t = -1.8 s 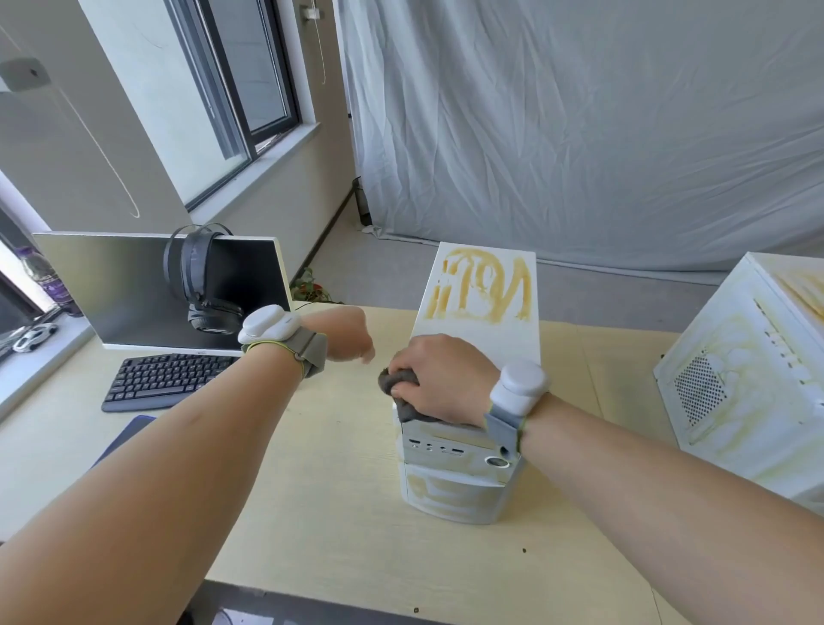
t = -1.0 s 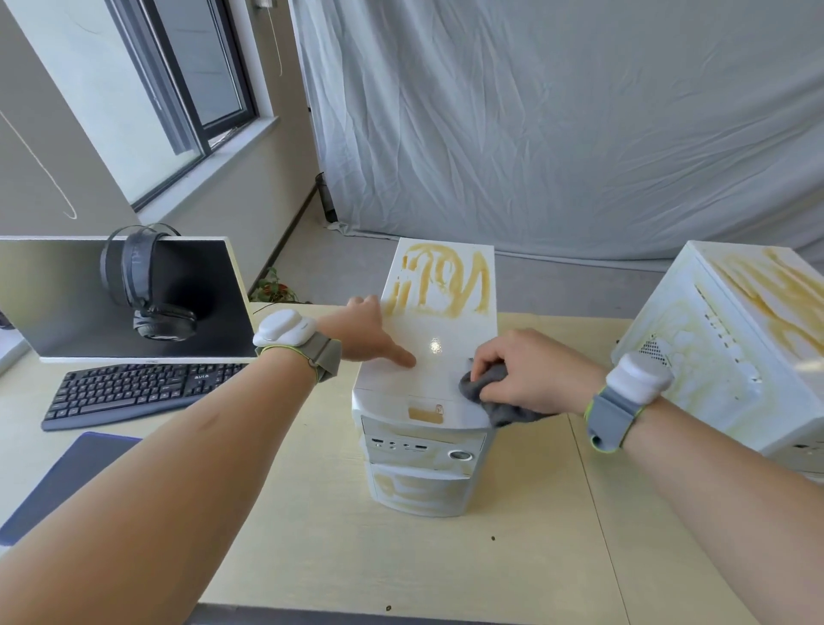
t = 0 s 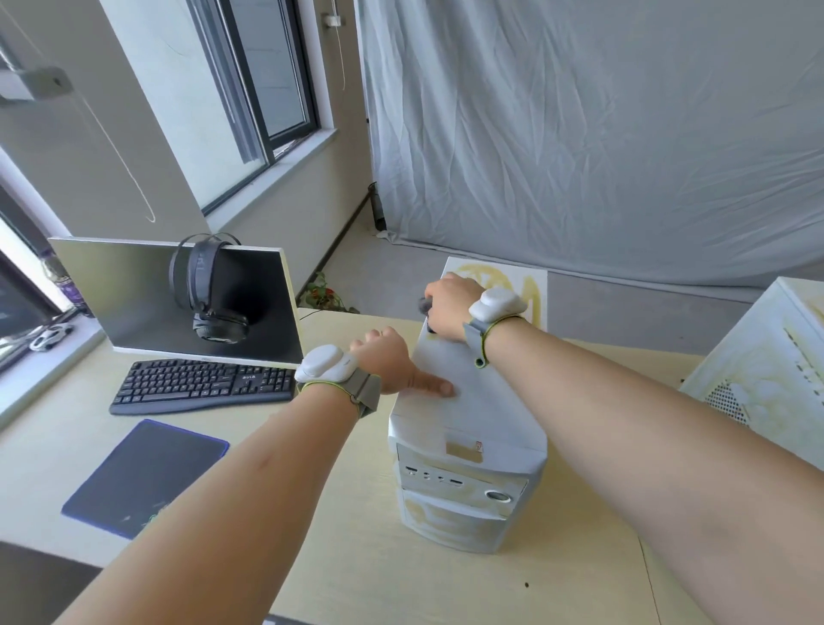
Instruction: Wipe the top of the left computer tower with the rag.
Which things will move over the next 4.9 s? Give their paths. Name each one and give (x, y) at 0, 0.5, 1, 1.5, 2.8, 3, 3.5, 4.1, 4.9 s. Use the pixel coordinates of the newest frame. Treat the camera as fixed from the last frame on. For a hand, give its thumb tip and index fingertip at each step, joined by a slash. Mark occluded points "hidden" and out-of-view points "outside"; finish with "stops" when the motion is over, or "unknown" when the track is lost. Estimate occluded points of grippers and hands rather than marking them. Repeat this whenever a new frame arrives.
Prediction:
dark gray rag: (427, 309) (475, 371) (441, 310) (508, 374) (506, 380) (497, 339) (548, 303) (535, 363) (509, 374)
left hand: (453, 390)/(385, 339) (453, 390)/(387, 338) (451, 387)/(388, 343) (452, 388)/(390, 342) (454, 394)/(409, 324) (459, 400)/(424, 312) (469, 376)/(436, 332) (470, 377)/(429, 329) (471, 376)/(431, 327)
right hand: (437, 313)/(433, 312) (476, 360)/(449, 361) (453, 317)/(443, 317) (507, 367)/(476, 371) (537, 377)/(539, 381) (524, 346)/(525, 351) (563, 311)/(559, 316) (568, 358)/(551, 353) (543, 368)/(544, 373)

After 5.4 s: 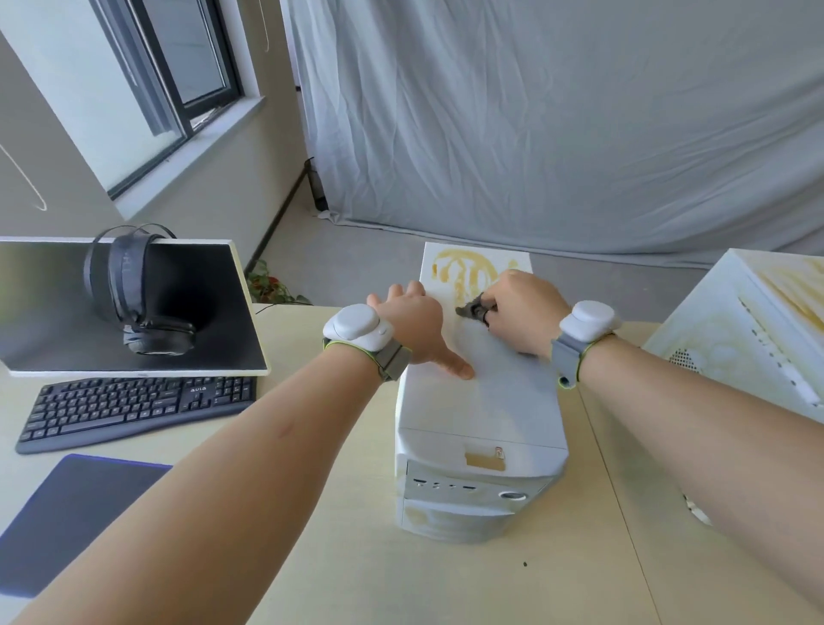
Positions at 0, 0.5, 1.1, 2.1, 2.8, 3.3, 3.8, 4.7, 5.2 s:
dark gray rag: (475, 309) (485, 290) (532, 336) (462, 317) (437, 321) (473, 366) (507, 340) (457, 367) (430, 399)
left hand: (473, 377)/(419, 336) (474, 372)/(416, 338) (439, 395)/(418, 311) (434, 392)/(422, 305) (440, 342)/(385, 260) (447, 305)/(416, 304) (433, 315)/(410, 299) (414, 307)/(389, 287) (430, 339)/(401, 277)
right hand: (501, 313)/(501, 323) (506, 292)/(505, 296) (508, 317)/(498, 325) (469, 333)/(458, 311) (420, 337)/(421, 292) (469, 391)/(453, 339) (514, 355)/(492, 320) (463, 386)/(436, 340) (433, 423)/(401, 371)

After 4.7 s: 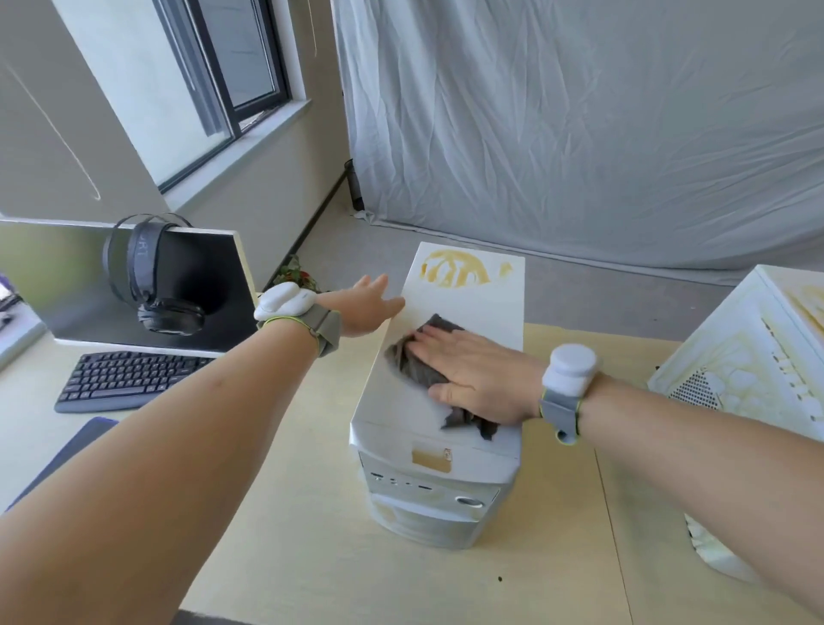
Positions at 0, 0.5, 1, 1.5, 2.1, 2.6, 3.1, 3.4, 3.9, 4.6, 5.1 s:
dark gray rag: (429, 365) (394, 393) (486, 325) (504, 259) (496, 322) (491, 255) (471, 327) (477, 273) (445, 269) (451, 257) (435, 289)
left hand: (397, 303)/(379, 282) (402, 334)/(388, 272) (443, 324)/(406, 296) (441, 335)/(406, 304) (443, 339)/(415, 265) (440, 339)/(416, 277) (443, 337)/(418, 275) (441, 339)/(403, 281) (441, 335)/(390, 275) (441, 338)/(388, 281) (445, 339)/(404, 247)
right hand: (430, 384)/(412, 336) (392, 417)/(370, 363) (483, 342)/(479, 312) (490, 280)/(506, 263) (489, 339)/(490, 312) (476, 272)/(489, 253) (477, 336)/(459, 312) (474, 286)/(476, 279) (448, 279)/(439, 266) (444, 263)/(443, 247) (421, 305)/(402, 272)

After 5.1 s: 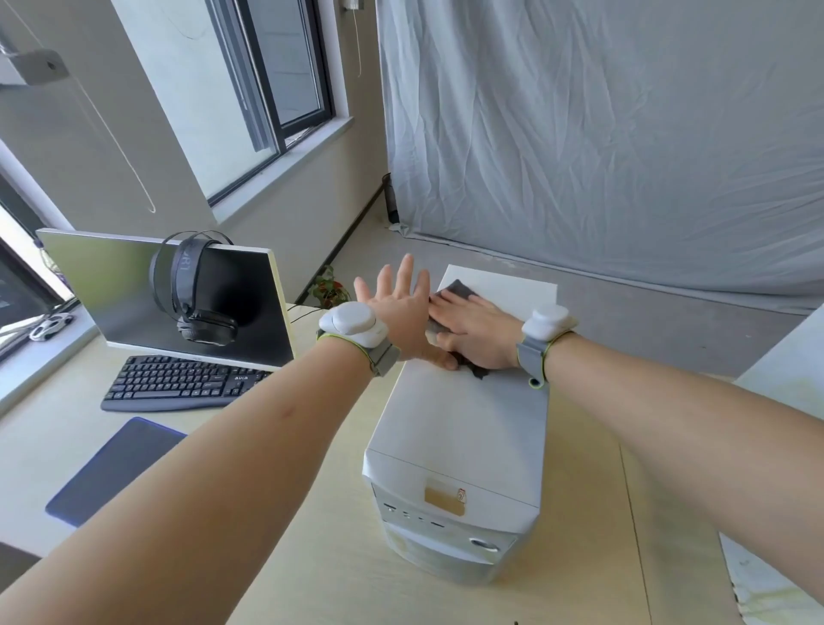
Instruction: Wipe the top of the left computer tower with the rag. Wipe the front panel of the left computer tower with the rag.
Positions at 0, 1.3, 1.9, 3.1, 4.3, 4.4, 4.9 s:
dark gray rag: (453, 316) (457, 276) (415, 441) (485, 325) (485, 506) (505, 522) (483, 571)
left hand: (461, 369)/(424, 272) (435, 369)/(403, 329) (453, 318)/(421, 325) (467, 348)/(450, 310) (465, 412)/(450, 431) (473, 424)/(457, 429) (478, 431)/(468, 406)
right hand: (438, 332)/(421, 297) (447, 283)/(450, 257) (422, 491)/(394, 431) (466, 337)/(468, 303) (505, 533)/(489, 499) (531, 547)/(513, 517) (507, 554)/(526, 566)

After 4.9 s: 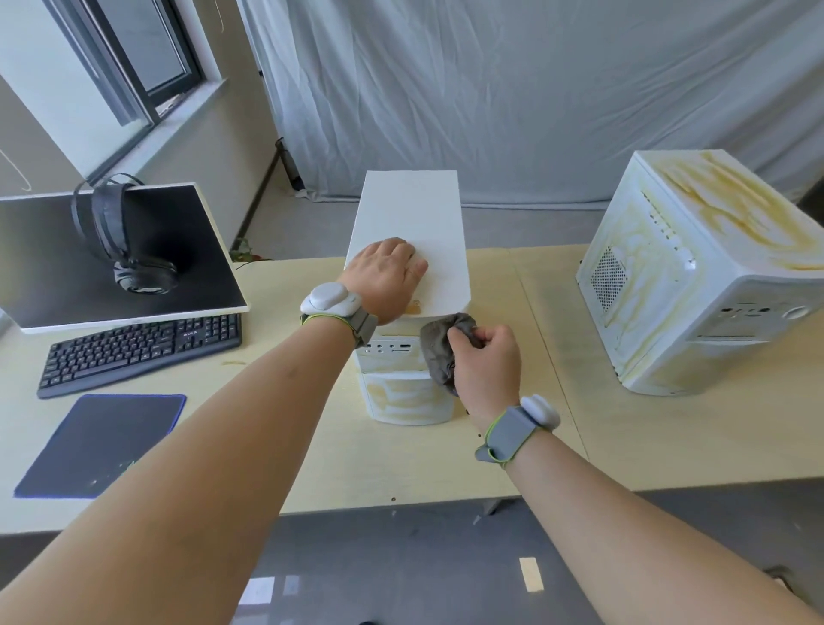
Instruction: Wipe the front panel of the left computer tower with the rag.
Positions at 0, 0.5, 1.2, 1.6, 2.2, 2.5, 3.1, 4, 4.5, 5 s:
dark gray rag: (444, 348) (439, 346) (439, 350) (340, 356) (339, 356) (418, 350) (421, 352) (408, 368) (404, 381) (404, 384)
left hand: (420, 260)/(410, 255) (406, 261)/(401, 270) (401, 266)/(411, 251) stops
right hand: (457, 328)/(471, 336) (457, 325)/(463, 343) (448, 324)/(456, 333) (357, 334)/(357, 347) (353, 330)/(352, 336) (432, 324)/(436, 333) (435, 329)/(437, 334) (424, 355)/(437, 373) (420, 365)/(426, 383) (422, 374)/(423, 385)

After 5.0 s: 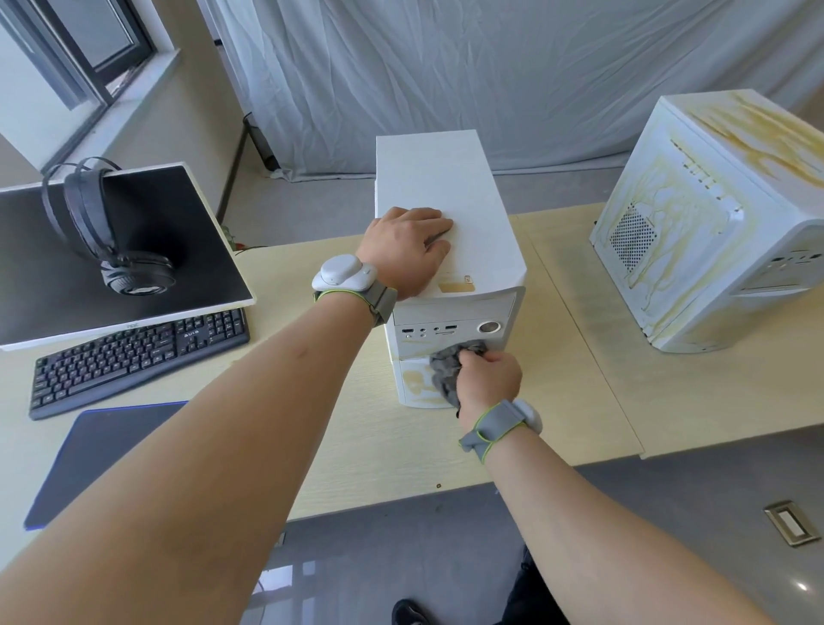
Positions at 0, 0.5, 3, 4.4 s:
dark gray rag: (449, 369) (430, 370) (381, 380) (497, 324)
right hand: (466, 355)/(471, 368) (440, 351)/(441, 366) (385, 368)/(388, 369) (509, 301)/(509, 301)

